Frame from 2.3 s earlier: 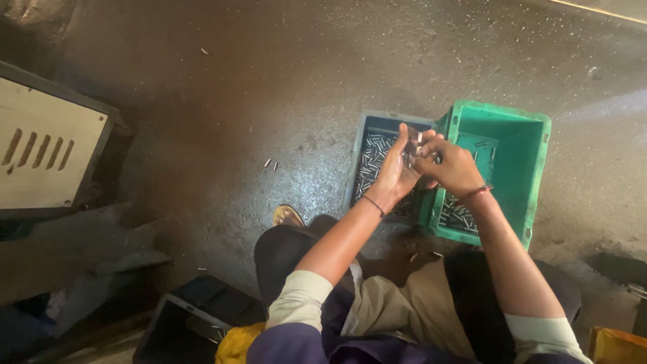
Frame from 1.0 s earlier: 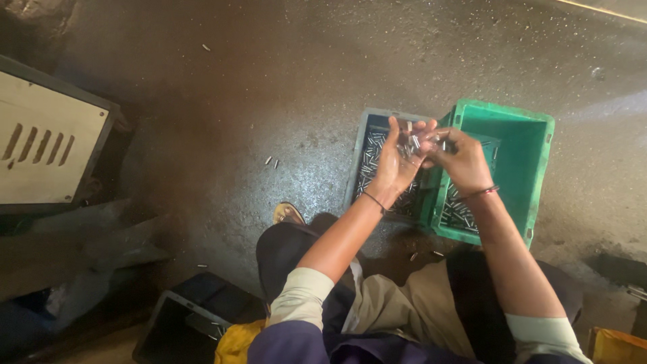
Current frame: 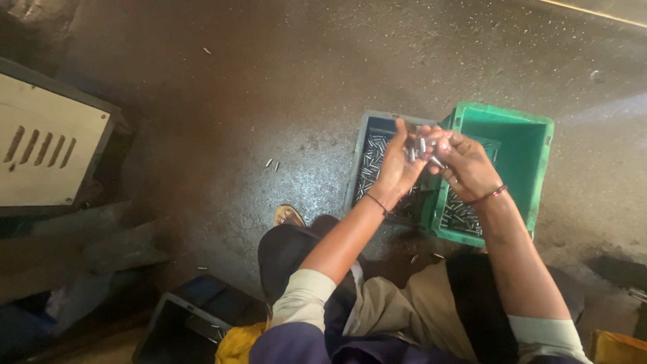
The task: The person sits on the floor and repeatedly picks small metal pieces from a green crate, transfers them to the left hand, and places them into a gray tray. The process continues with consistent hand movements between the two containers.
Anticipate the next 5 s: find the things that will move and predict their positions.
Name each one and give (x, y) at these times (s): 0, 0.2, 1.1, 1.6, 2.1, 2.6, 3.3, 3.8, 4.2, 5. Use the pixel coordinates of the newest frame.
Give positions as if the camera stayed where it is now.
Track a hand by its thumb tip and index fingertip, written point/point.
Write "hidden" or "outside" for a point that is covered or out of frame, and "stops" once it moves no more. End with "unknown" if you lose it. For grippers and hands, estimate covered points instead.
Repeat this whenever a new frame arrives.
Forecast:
slotted metal gauge: (412, 135) (409, 133) (417, 137) (416, 137) (421, 139) (414, 134) (419, 136) (417, 134) (422, 136) (443, 132)
handful of small steel pins: (417, 151) (412, 148) (421, 155) (419, 156) (423, 158) (415, 152) (419, 155) (420, 154) (422, 157) (445, 155)
left hand: (399, 123)/(426, 134) (391, 122)/(422, 127) (403, 126)/(430, 134) (404, 127)/(422, 133) (409, 124)/(435, 135) (397, 120)/(431, 122) (406, 125)/(435, 128) (403, 121)/(436, 126) (410, 123)/(443, 127) (431, 118)/(456, 129)
right hand: (441, 140)/(430, 138) (425, 149)/(432, 141) (440, 137)/(430, 137) (432, 145)/(430, 139) (436, 142)/(430, 139) (427, 151)/(438, 139) (437, 143)/(433, 136) (454, 133)/(451, 134) (435, 154)/(439, 146) (483, 140)/(467, 132)

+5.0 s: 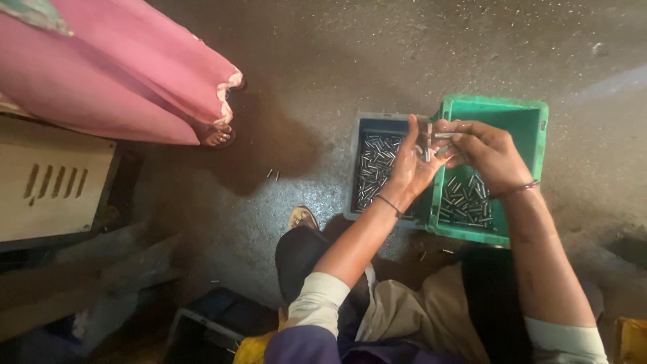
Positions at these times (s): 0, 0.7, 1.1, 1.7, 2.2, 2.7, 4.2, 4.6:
slotted metal gauge: (424, 130) (417, 136) (413, 137) (416, 142) (414, 139) (410, 136) (411, 135) (420, 131)
handful of small steel pins: (428, 154) (420, 155) (416, 154) (418, 157) (433, 145) (448, 150) (442, 159) (430, 154)
left hand: (409, 117)/(435, 126) (400, 123)/(429, 126) (398, 124)/(431, 129) (403, 127)/(438, 126) (400, 127)/(437, 126) (396, 121)/(437, 119) (397, 123)/(431, 128) (399, 126)/(424, 127)
right hand: (459, 136)/(444, 129) (452, 140)/(448, 138) (446, 143)/(433, 138) (442, 139)/(437, 140) (434, 150)/(429, 141) (458, 137)/(445, 130) (439, 137)/(428, 142) (415, 161)/(416, 146)

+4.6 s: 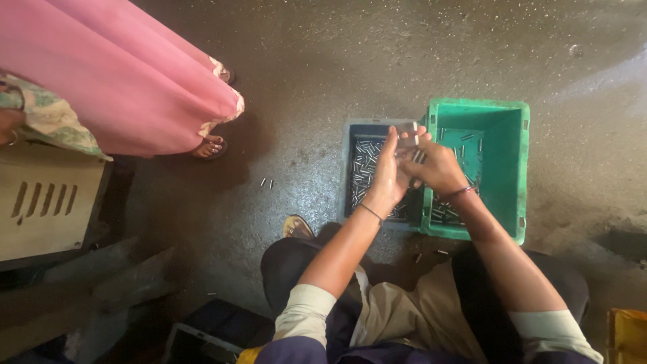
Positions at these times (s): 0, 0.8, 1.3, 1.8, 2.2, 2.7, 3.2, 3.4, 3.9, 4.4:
slotted metal gauge: (407, 134) (407, 143) (382, 133) (393, 140) stops
left hand: (387, 130)/(411, 131) (389, 128)/(419, 138) (370, 131)/(381, 129) (386, 138)/(394, 137) (387, 139)/(395, 139) (389, 140)/(396, 140) stops
right hand: (404, 163)/(405, 149) (417, 144)/(411, 141) (447, 124)/(444, 123) (438, 143)/(454, 123) (433, 138)/(436, 129) (425, 164)/(424, 153) (447, 169)/(452, 147) (442, 196)/(451, 170) (435, 208)/(439, 187) (436, 210)/(434, 187)

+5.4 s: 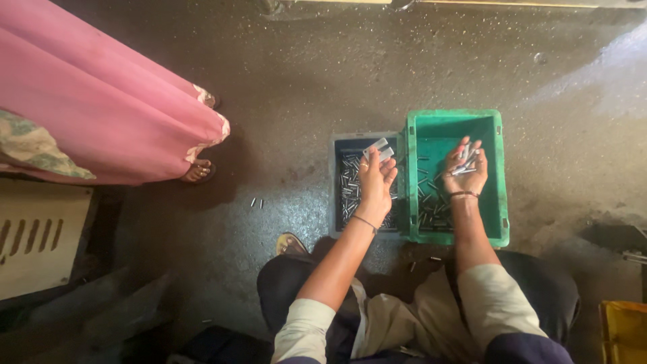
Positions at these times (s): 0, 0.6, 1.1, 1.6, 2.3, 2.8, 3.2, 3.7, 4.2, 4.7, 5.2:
slotted metal gauge: (379, 152) (386, 149) (383, 144) (400, 151) (399, 155) (390, 149) (389, 153) (396, 153) (392, 155) (382, 151) (383, 151)
handful of small steel pins: (465, 161) (454, 153) (391, 174) (397, 182) (396, 184) (390, 185) (388, 181) (393, 184) (391, 181) (386, 179) (384, 185)
left hand: (373, 150)/(379, 151) (378, 152)/(385, 148) (373, 150)/(387, 148) (385, 154)/(400, 158) (386, 149)/(409, 154) (373, 147)/(390, 153) (375, 147)/(394, 156) (382, 150)/(406, 154) (380, 144)/(412, 147) (367, 150)/(384, 158) (369, 146)/(382, 150)
right hand: (484, 148)/(480, 141) (473, 137)/(462, 135) (410, 150)/(397, 158) (420, 153)/(414, 147) (416, 150)/(406, 152) (390, 172)/(401, 170) (417, 154)/(412, 147) (409, 154)/(404, 149) (412, 148)/(399, 152) (407, 153)/(398, 157) (387, 177)/(385, 172)

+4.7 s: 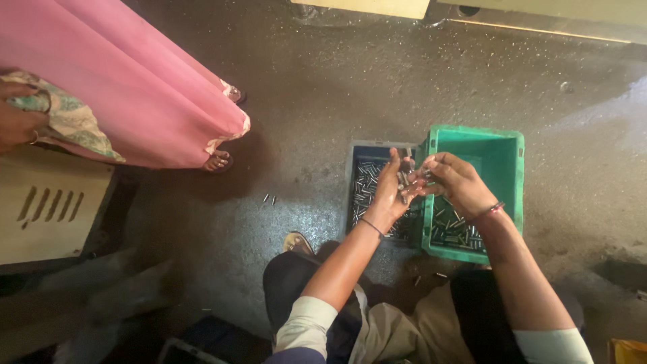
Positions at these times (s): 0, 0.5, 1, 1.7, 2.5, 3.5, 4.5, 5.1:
slotted metal gauge: (405, 159) (406, 158) (415, 162) (404, 157) (414, 160) (382, 153) (409, 163) (381, 148)
handful of small steel pins: (406, 186) (404, 192) (409, 190) (401, 190) (408, 188) (392, 174) (411, 182) (389, 168)
left hand: (391, 156)/(406, 165) (393, 152)/(406, 157) (405, 149)/(422, 161) (392, 151)/(405, 158) (403, 150)/(421, 163) (367, 153)/(387, 158) (397, 148)/(415, 159) (364, 144)/(384, 146)
right hand: (434, 161)/(424, 164) (409, 183)/(408, 179) (431, 166)/(425, 164) (399, 191)/(400, 180) (431, 162)/(429, 161) (396, 191)/(406, 183) (425, 168)/(419, 160) (412, 177)/(412, 162)

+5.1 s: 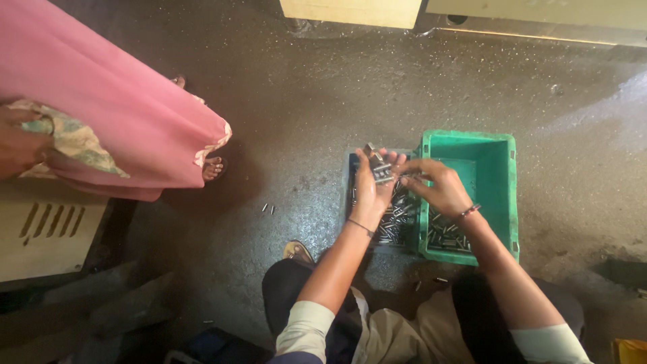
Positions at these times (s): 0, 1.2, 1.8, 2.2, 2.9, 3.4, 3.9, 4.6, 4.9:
slotted metal gauge: (373, 155) (396, 165) (399, 164) (396, 164) (393, 161) (405, 168) (401, 168) (400, 166) (393, 163)
handful of small steel pins: (382, 174) (400, 182) (401, 183) (400, 181) (398, 182) (404, 188) (402, 188) (402, 186) (398, 183)
left hand: (357, 152)/(376, 152) (385, 153)/(412, 157) (387, 156)/(416, 156) (384, 155)/(414, 155) (382, 151)/(415, 149) (394, 157)/(419, 160) (387, 158)/(410, 168) (389, 156)/(416, 158) (382, 156)/(408, 157)
right hand: (403, 182)/(403, 167) (437, 151)/(423, 155) (421, 165)/(414, 160) (437, 148)/(421, 159) (416, 169)/(412, 166) (416, 170)/(413, 167) (408, 186)/(411, 182) (416, 167)/(410, 162) (437, 149)/(423, 163)

